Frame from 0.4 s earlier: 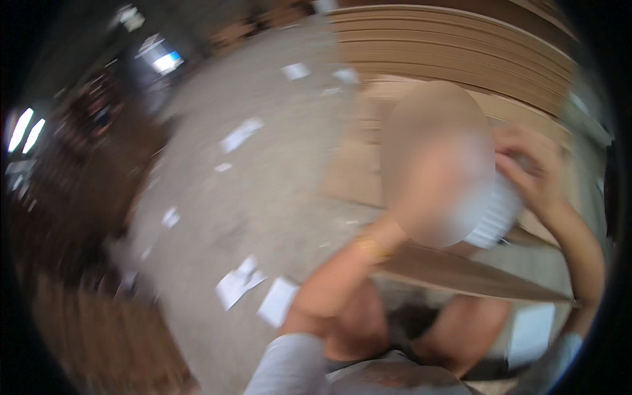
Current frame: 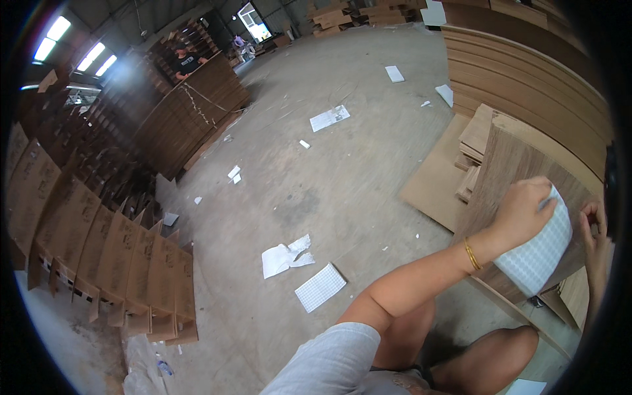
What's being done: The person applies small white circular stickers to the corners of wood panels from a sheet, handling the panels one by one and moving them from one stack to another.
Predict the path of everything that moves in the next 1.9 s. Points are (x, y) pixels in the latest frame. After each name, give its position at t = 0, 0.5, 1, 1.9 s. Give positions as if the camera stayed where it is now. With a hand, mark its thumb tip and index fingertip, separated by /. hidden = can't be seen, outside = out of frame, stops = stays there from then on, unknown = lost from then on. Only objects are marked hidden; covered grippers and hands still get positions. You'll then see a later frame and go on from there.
white sticker sheet: (538, 247) (523, 193) (530, 172) (509, 132)
left hand: (550, 202)/(543, 202) (518, 152)/(509, 160) (515, 140)/(511, 139) (479, 135)/(478, 118)
right hand: (585, 217)/(587, 218) (595, 219)/(599, 204) (598, 222)/(601, 202) (598, 229)/(604, 214)

